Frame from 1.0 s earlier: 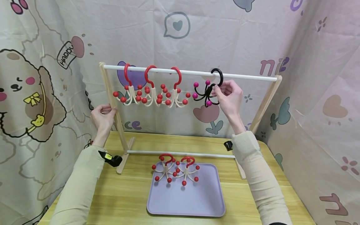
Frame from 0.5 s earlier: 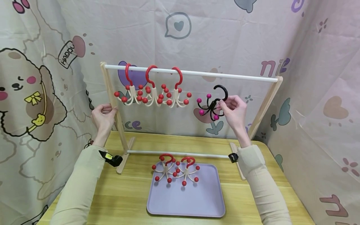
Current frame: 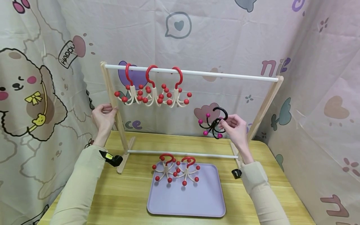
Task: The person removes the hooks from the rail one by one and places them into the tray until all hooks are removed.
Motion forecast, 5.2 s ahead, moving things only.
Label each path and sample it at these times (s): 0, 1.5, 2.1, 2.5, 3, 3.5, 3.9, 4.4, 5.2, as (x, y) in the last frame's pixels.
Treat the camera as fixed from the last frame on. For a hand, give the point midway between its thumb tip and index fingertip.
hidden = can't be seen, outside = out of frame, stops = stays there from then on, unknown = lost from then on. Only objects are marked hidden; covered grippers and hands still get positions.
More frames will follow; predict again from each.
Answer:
black multi-prong hook with pink tips: (214, 124) (211, 162) (209, 166) (208, 168) stops
right hand: (220, 121) (216, 159) (213, 164) (211, 166) (211, 167) (211, 167) (211, 167) (211, 167) (211, 160)

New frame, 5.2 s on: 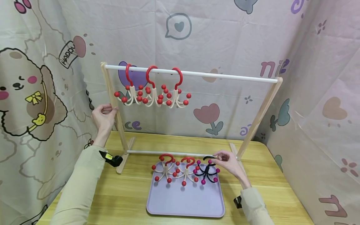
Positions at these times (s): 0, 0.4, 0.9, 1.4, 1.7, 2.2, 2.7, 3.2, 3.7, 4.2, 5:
red and cream multi-prong hook: (175, 93) (175, 93) (175, 93) (175, 93) (175, 93) (175, 93) (176, 93) (176, 93) (179, 92) (182, 91) (184, 90)
right hand: (210, 160) (211, 148) (207, 124) (198, 103) (191, 95) (180, 86) (176, 82) (176, 81) (179, 81) (183, 80) (187, 82)

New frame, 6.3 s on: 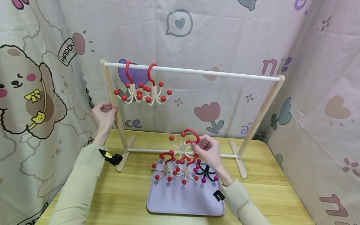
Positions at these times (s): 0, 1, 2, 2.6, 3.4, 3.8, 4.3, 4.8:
red and cream multi-prong hook: (184, 146) (167, 177) (163, 187) stops
right hand: (190, 145) (171, 176) (162, 187) (161, 188) (161, 189) (161, 189) (161, 184) (163, 171)

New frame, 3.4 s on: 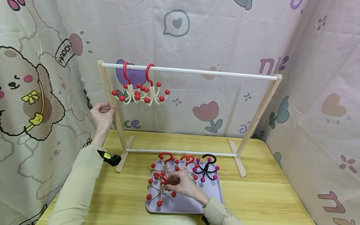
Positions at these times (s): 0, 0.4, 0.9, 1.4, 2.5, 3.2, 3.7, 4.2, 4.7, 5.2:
red and cream multi-prong hook: (152, 90) (152, 90) (152, 90) (152, 90) (152, 90) (152, 90) (152, 90) (152, 90) (157, 91) (162, 91)
right hand: (160, 189) (160, 189) (160, 184) (161, 171) (162, 110) (149, 83) (143, 78) (142, 79) (148, 79) (156, 79)

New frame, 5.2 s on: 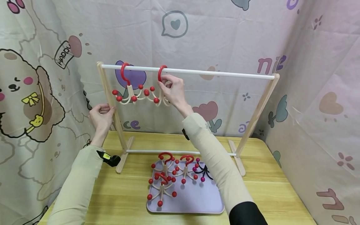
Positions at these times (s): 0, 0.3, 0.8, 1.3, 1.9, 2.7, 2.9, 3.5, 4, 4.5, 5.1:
red and cream multi-prong hook: (161, 91) (166, 89) (171, 88) (176, 90) (180, 107) (187, 136) (189, 145) (188, 166) (188, 175) (188, 182) (189, 183)
right hand: (155, 80) (159, 78) (168, 77) (175, 82) (181, 98) (189, 129) (191, 139) (190, 160) (189, 170) (190, 179) (191, 180)

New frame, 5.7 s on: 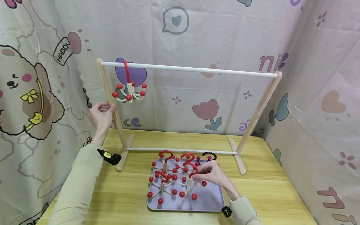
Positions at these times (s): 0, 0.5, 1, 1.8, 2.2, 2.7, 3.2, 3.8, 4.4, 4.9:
red and cream multi-prong hook: (190, 182) (189, 185) (188, 187) stops
right hand: (191, 179) (188, 183) (187, 185) (188, 185) (188, 185) (188, 187) (189, 190) (189, 186) (189, 181) (189, 175)

